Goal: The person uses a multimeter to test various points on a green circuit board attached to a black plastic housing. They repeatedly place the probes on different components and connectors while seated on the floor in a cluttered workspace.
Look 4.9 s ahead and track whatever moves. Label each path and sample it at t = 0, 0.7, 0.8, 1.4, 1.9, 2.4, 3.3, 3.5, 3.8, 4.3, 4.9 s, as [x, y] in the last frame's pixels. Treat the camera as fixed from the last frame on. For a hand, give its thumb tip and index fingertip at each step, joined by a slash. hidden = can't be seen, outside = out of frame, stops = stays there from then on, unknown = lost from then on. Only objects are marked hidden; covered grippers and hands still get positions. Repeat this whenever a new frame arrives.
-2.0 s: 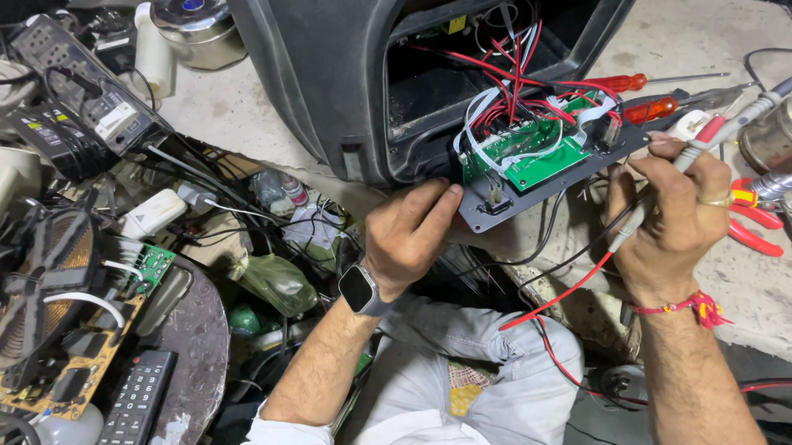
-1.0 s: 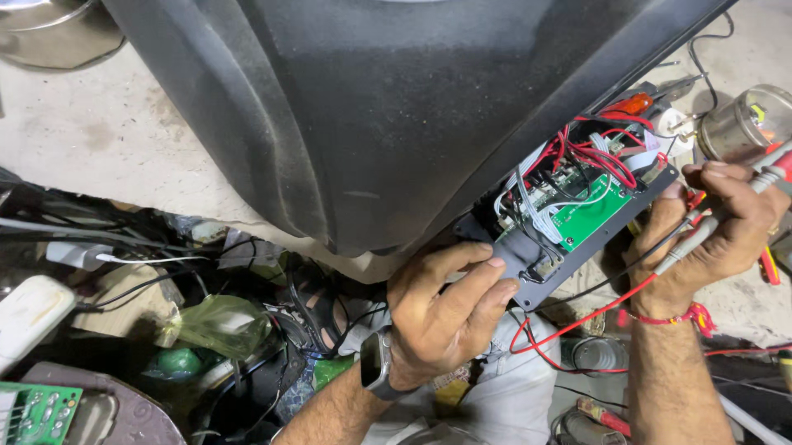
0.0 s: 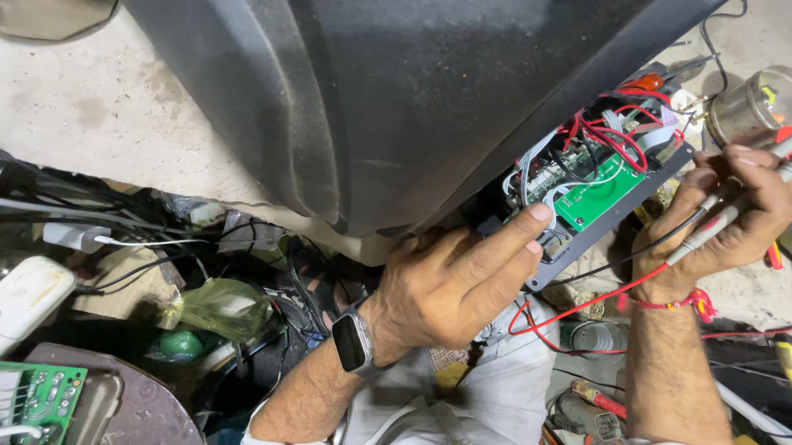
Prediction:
red-tipped grey multimeter probe: [730, 215] [653, 433] outside outside outside [501, 251] [493, 266] [494, 262] [502, 270] stops
black-tipped grey multimeter probe: [752, 176] [610, 379] [615, 426] outside outside [687, 260] [637, 258] [629, 252] [618, 249] [619, 246] [628, 246]
left hand: [510, 260]/[527, 246] [593, 357]/[671, 371] [600, 346]/[675, 373] [639, 437]/outside [570, 408]/[537, 383] [556, 228]/[558, 214] [545, 225]/[550, 215] [545, 222]/[554, 213] [552, 231]/[557, 219] [559, 232]/[560, 219] [552, 230]/[556, 218]
right hand: [710, 180]/[743, 177] [592, 409]/[644, 444] [616, 403]/[691, 429] [592, 393]/[611, 388] outside [693, 265]/[662, 214] [601, 237]/[614, 217] [597, 239]/[610, 220] [583, 231]/[600, 214] [581, 225]/[600, 212] [589, 223]/[607, 208]

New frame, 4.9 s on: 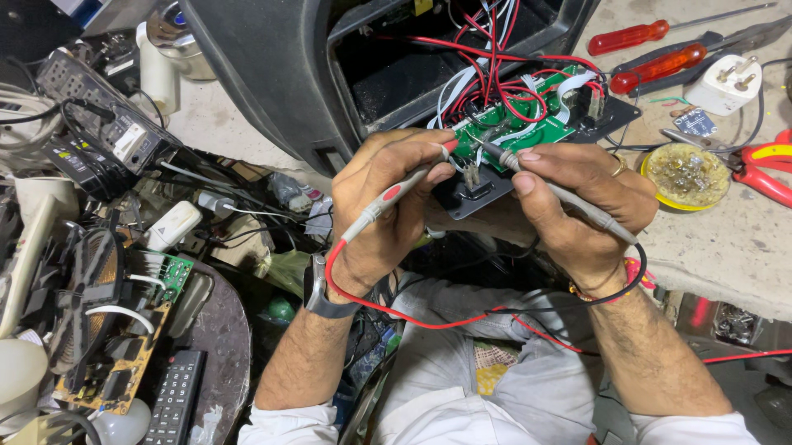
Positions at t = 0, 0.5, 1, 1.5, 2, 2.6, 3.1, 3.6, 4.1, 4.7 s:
red-tipped grey multimeter probe: [397, 190] [394, 189] [359, 184] [378, 193] [397, 189] stops
black-tipped grey multimeter probe: [561, 193] [560, 194] [552, 206] [559, 200] [557, 189] [559, 190] [557, 185] [562, 191] [533, 190] [560, 214]
left hand: [450, 165]/[434, 148] [445, 165]/[428, 148] [385, 181]/[381, 172] [416, 175]/[409, 166] [443, 163]/[429, 147] [446, 160]/[432, 144] stops
right hand: [523, 172]/[531, 155] [520, 176]/[528, 157] [507, 200]/[519, 193] [517, 183]/[523, 167] [521, 172]/[529, 157] [519, 171]/[525, 160] [520, 171]/[530, 157] [498, 203]/[519, 191] [483, 194]/[495, 189] [525, 224]/[544, 185]

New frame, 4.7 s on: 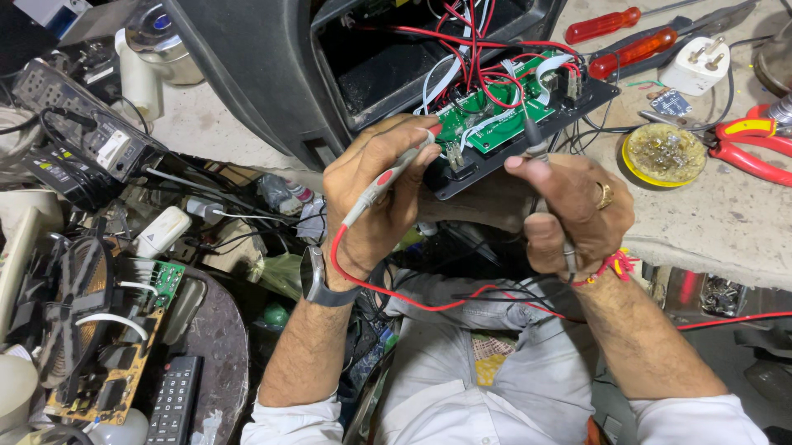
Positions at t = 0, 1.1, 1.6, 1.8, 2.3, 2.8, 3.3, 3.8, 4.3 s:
red-tipped grey multimeter probe: [390, 174] [393, 173] [368, 188] [347, 182] [370, 186] [393, 177] stops
black-tipped grey multimeter probe: [547, 192] [534, 182] [527, 192] [520, 190] [524, 196] [512, 184] [521, 181] [628, 109] [657, 108]
left hand: [435, 146]/[422, 131] [436, 147]/[423, 132] [418, 154]/[407, 147] [389, 156]/[383, 150] [420, 151]/[410, 142] [435, 146]/[423, 131] stops
right hand: [514, 205]/[530, 163] [497, 165]/[503, 146] [489, 181]/[499, 156] [477, 181]/[492, 152] [484, 189]/[498, 155] [470, 186]/[492, 163] [474, 194]/[521, 162] [584, 118]/[605, 99] [609, 113]/[637, 98]

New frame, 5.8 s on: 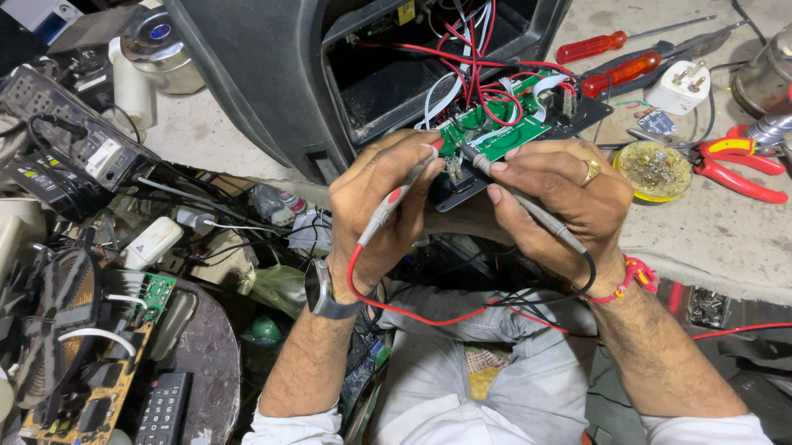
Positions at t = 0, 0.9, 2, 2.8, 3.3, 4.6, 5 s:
red-tipped grey multimeter probe: [400, 190] [363, 194] [396, 236] [364, 179] [370, 176] [365, 179] [372, 194]
black-tipped grey multimeter probe: [526, 201] [516, 210] [672, 111] [677, 96] [674, 97] stops
left hand: [441, 160]/[428, 145] [403, 174]/[391, 162] [427, 192]/[416, 185] [419, 140]/[403, 154] [421, 138]/[405, 154] [417, 138]/[401, 155] [423, 149]/[408, 163]
right hand: [497, 188]/[501, 171] [487, 205]/[498, 179] [610, 109]/[622, 98] [591, 111]/[633, 79] [584, 106]/[634, 72] [585, 108]/[646, 88] [579, 113]/[637, 94]

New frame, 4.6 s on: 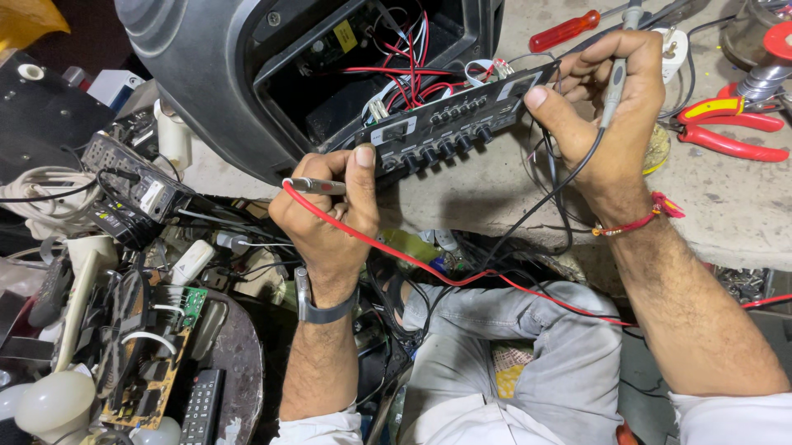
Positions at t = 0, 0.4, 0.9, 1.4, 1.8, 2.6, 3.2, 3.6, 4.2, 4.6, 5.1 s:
red-tipped grey multimeter probe: [322, 187] [330, 199] [363, 204] [379, 216] [355, 231] [403, 239] [406, 223] [402, 211] [402, 252] [422, 252] [411, 278]
black-tipped grey multimeter probe: [620, 68] [616, 69] [604, 63] [615, 50] [624, 69] [623, 77] [621, 75] [619, 63] [624, 83] [613, 82] [637, 75]
black control panel with green circuit board: [453, 119] [452, 122] [443, 106] [449, 101] [448, 119] [451, 133] [447, 120] [445, 114] [451, 135] [459, 133] [478, 132]
left hand: [361, 145]/[353, 162] [367, 154]/[360, 168] [373, 154]/[360, 161] [380, 169]/[358, 171] [376, 172]/[359, 177] [409, 184]/[363, 179] [404, 172]/[359, 178] [402, 164]/[360, 178] [391, 195]/[363, 178] [405, 200]/[385, 181] [416, 204]/[393, 183]
right hand: [534, 92]/[590, 63] [531, 98]/[584, 71] [539, 85]/[560, 60] [552, 71]/[578, 57] [552, 96]/[583, 79] [547, 105]/[582, 83] [553, 99]/[578, 80] [552, 90]/[578, 78] [563, 103]/[576, 96] [560, 97]/[572, 95] [579, 92]/[600, 72]

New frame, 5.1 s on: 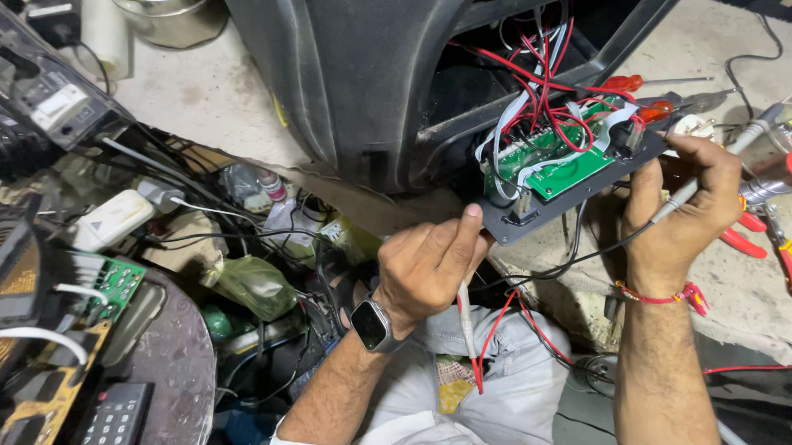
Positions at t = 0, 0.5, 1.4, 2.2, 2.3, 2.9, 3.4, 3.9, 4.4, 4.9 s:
red-tipped grey multimeter probe: [465, 315] [443, 312] [442, 296] [495, 299] [501, 290] [473, 302] [456, 305] [404, 318] [383, 317] [387, 306]
black-tipped grey multimeter probe: [712, 169] [724, 178] [729, 185] [694, 186] [692, 183] [693, 181] [692, 181] [690, 177] [759, 190] [717, 200]
black control panel with green circuit board: [569, 176] [537, 155] [578, 172] [587, 191] [586, 192] [586, 186] [586, 186] [570, 178] [565, 175] [565, 175]
left hand: [478, 231]/[475, 206] [460, 239]/[473, 205] [476, 223]/[466, 200] [490, 232]/[475, 210] [487, 231]/[475, 210] [476, 225]/[476, 207] [474, 227]/[475, 211] [408, 261]/[423, 255] [416, 263]/[402, 261] [433, 265]/[413, 256]
right hand: [648, 164]/[675, 153] [673, 142]/[708, 145] [660, 165]/[683, 165] [638, 175]/[654, 169] [638, 179]/[653, 171] [637, 173]/[655, 169] [633, 169]/[655, 166] [628, 169]/[653, 164] [759, 225]/[773, 166] [703, 186]/[747, 167]

